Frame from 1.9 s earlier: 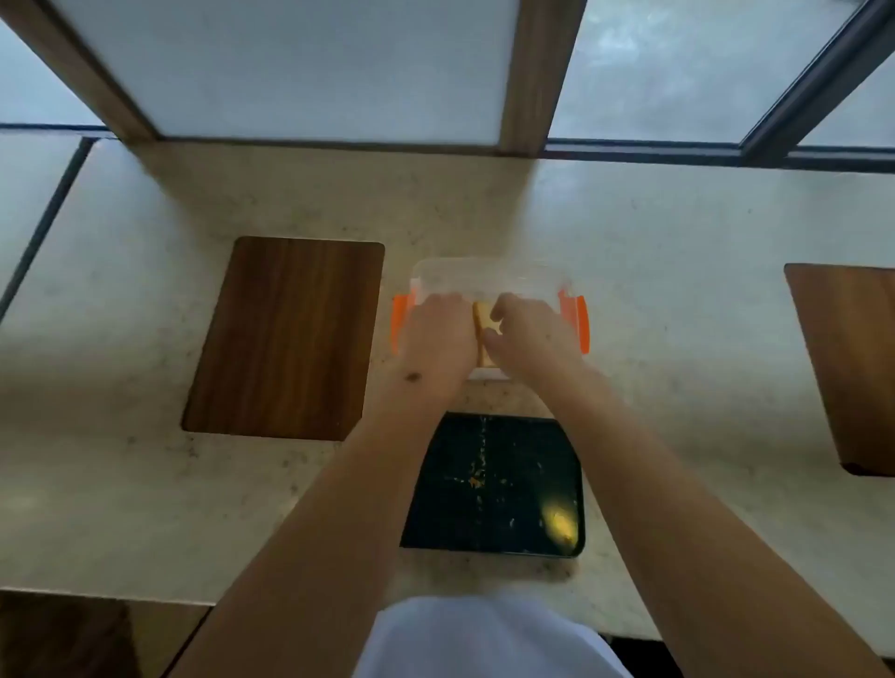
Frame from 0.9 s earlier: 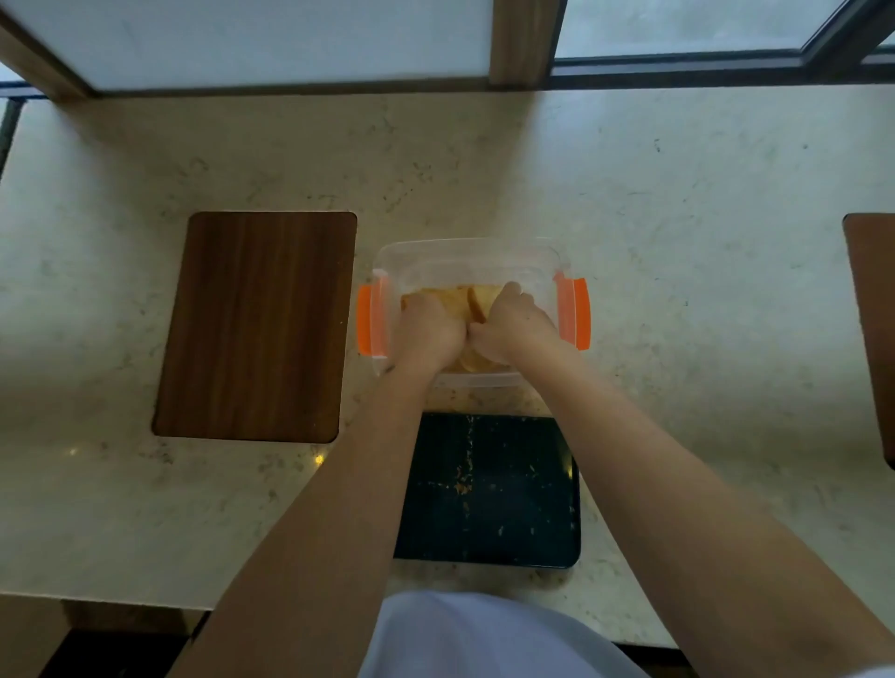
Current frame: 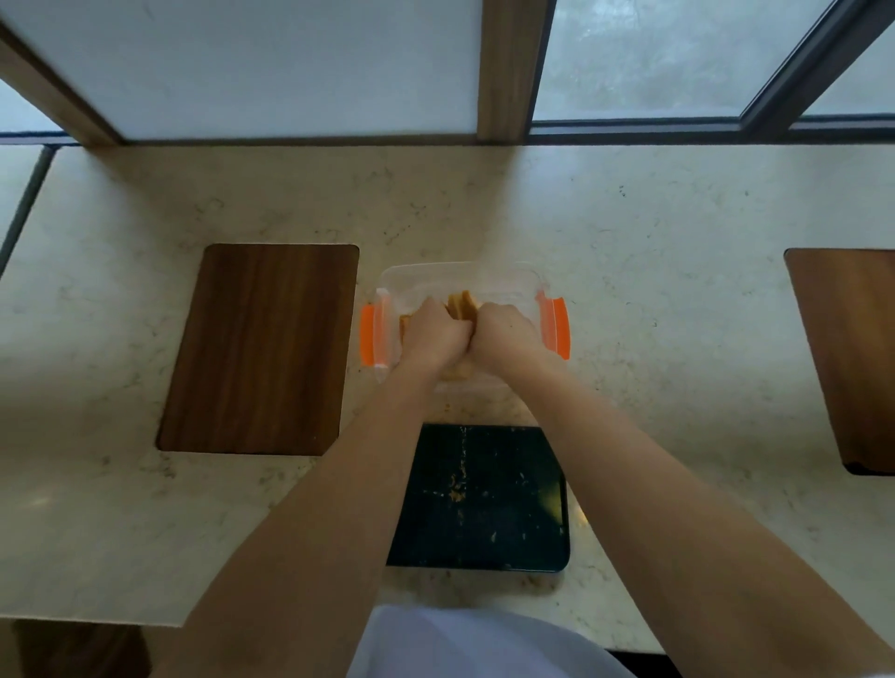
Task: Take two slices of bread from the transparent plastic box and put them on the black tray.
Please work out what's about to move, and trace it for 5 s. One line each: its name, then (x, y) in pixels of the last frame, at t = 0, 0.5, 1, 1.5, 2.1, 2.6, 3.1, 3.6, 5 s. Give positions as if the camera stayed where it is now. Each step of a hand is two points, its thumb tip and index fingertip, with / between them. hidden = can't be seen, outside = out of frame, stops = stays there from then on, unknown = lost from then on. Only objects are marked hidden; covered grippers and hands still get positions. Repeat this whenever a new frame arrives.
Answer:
slice of bread: (468, 310) (469, 371) (465, 493) (411, 467) (400, 459) (396, 455) (414, 454) stops
slice of bread: (453, 310) (429, 379) (373, 535) (358, 518) (357, 509) (349, 505) (387, 492) (420, 496) (412, 512)
left hand: (472, 320)/(463, 323) (420, 386)/(402, 357) (351, 547)/(340, 526) (328, 530)/(318, 511) (327, 517)/(319, 498) (323, 512)/(314, 506) (348, 507)/(339, 488) (390, 516)/(384, 497) (376, 522)/(356, 519)
right hand: (476, 339)/(479, 344) (469, 393)/(462, 374) (474, 506)/(470, 485) (412, 451)/(408, 435) (404, 496)/(408, 437) (407, 483)/(407, 433) (402, 488)/(422, 453) (430, 523)/(434, 502) (428, 531)/(441, 502)

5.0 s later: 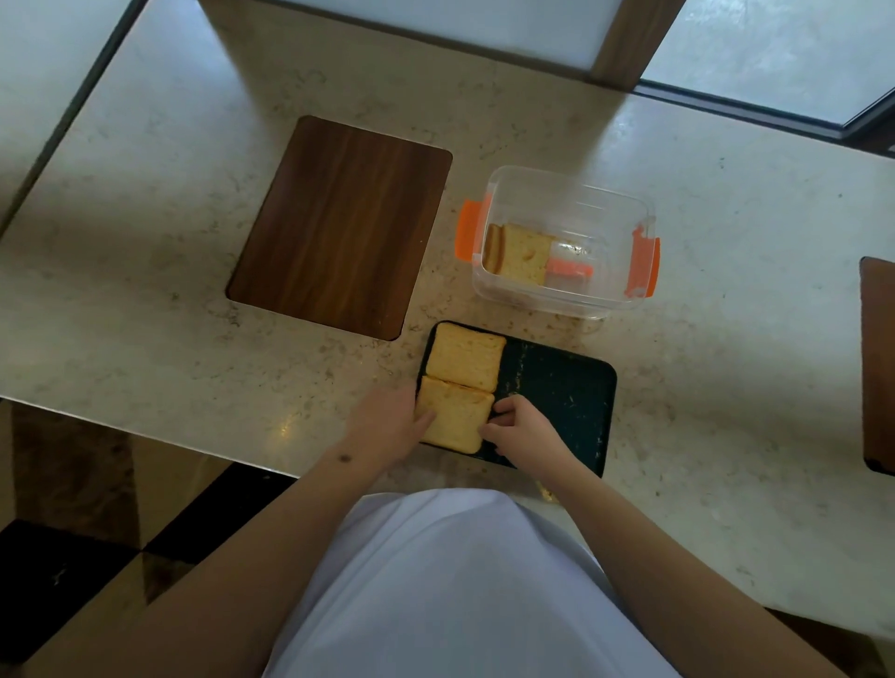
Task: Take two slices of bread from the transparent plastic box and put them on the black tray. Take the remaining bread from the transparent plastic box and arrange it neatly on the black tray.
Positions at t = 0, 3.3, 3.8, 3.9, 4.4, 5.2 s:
slice of bread: (524, 256) hidden hidden hidden (615, 239) (612, 213)
slice of bread: (494, 249) hidden hidden hidden (557, 237) (536, 234)

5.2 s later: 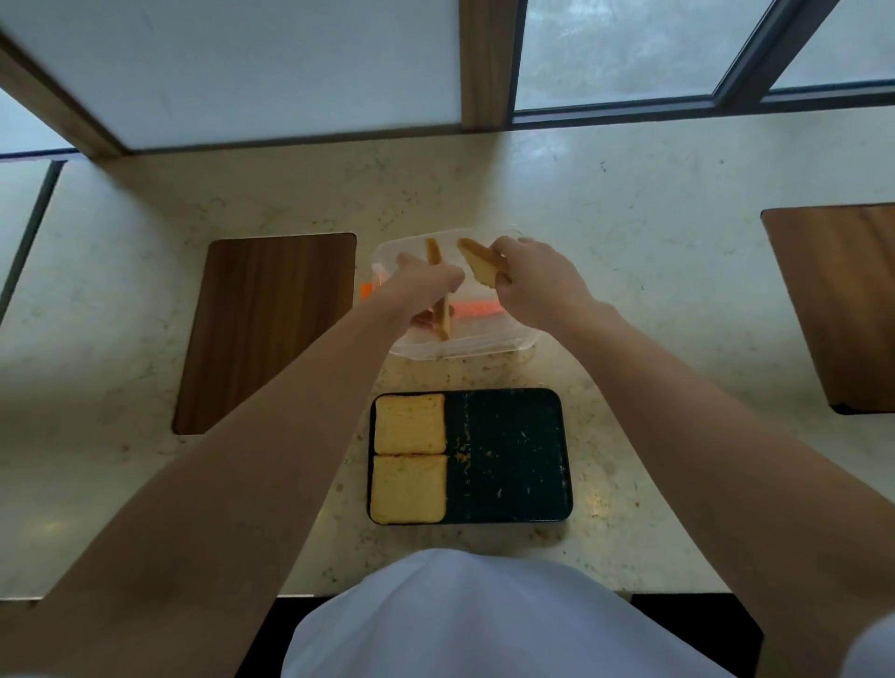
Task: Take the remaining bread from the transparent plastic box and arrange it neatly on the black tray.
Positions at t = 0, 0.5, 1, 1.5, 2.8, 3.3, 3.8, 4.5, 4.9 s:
slice of bread: (482, 261) (568, 320) (524, 446) (519, 442) (519, 420) stops
slice of bread: (439, 289) (432, 380) (414, 526) (413, 527) (454, 493) (498, 508) (541, 524) (537, 516) (516, 522)
left hand: (462, 286)/(427, 270) (452, 344)/(446, 321) (438, 482)/(424, 465) (440, 478)/(433, 470) (459, 448)/(448, 430) (471, 446)/(462, 423) (499, 466)/(494, 439) (486, 463)/(485, 457) (444, 451)/(448, 438)
right hand: (506, 272)/(497, 262) (579, 311)/(587, 301) (523, 429)/(527, 417) (520, 450)/(538, 397) (505, 459)/(512, 434) (519, 483)/(518, 473) (541, 454)/(531, 453) (543, 460)/(545, 446) (522, 460)/(518, 443)

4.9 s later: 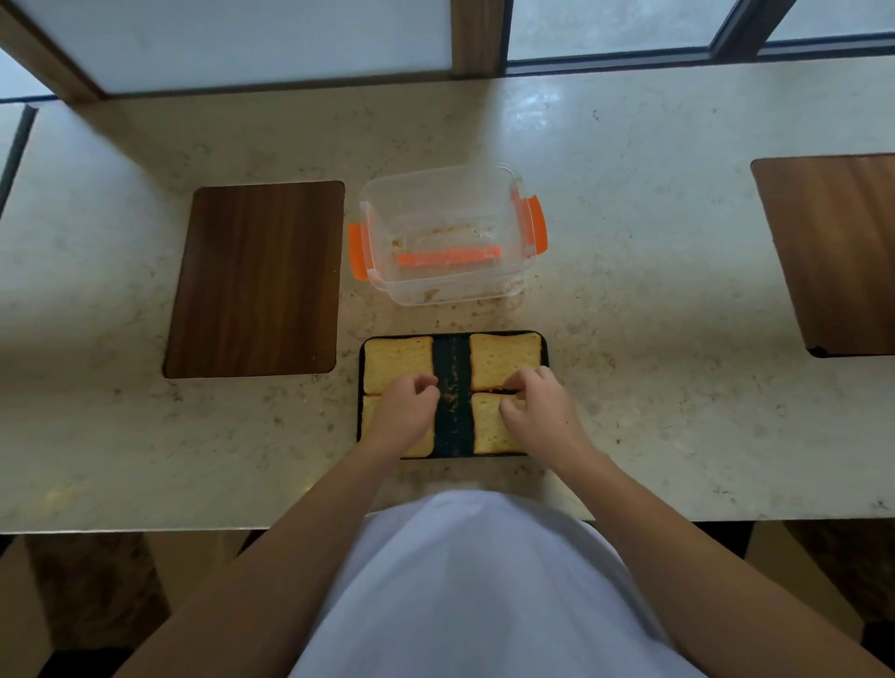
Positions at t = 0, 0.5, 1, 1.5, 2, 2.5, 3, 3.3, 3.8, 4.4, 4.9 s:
left hand: (432, 388)/(436, 378) (364, 377)/(368, 364) (365, 371)/(358, 373) (384, 366)/(383, 373) (372, 374)/(375, 366) (374, 402)/(374, 399) (377, 394)/(379, 392) (385, 376)/(387, 367) (382, 375)/(385, 371) (433, 357)/(443, 353) (475, 355)/(478, 350)
right hand: (507, 395)/(505, 381) (427, 375)/(432, 364) (422, 372)/(440, 356) (442, 369)/(451, 362) (445, 375)/(455, 368) (430, 421)/(447, 422) (439, 407)/(453, 401) (434, 390)/(456, 369) (426, 386)/(446, 368) (512, 367)/(526, 349) (515, 374)/(534, 355)

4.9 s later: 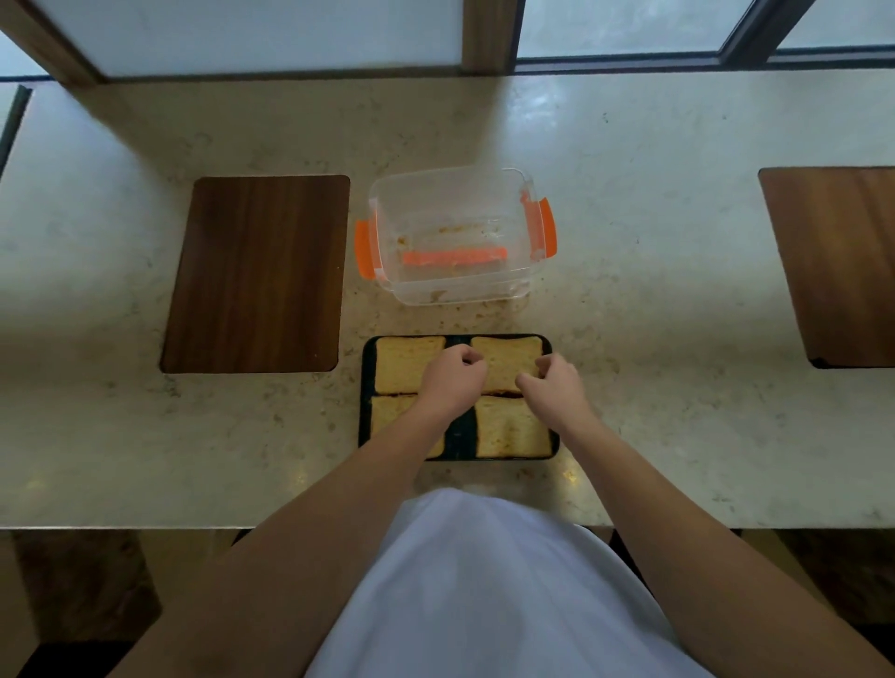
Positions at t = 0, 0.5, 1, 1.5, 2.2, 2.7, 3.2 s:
left hand: (481, 358)/(483, 353) (463, 362)/(468, 357) (475, 357)/(481, 351) (485, 383)/(467, 371) (468, 378)/(461, 362) (487, 374)/(475, 363) (481, 374)/(468, 356)
right hand: (521, 378)/(539, 359) (512, 377)/(528, 356) (508, 374)/(509, 362) (521, 389)/(540, 368) (514, 378)/(531, 358) (518, 381)/(538, 360) (511, 382)/(543, 355)

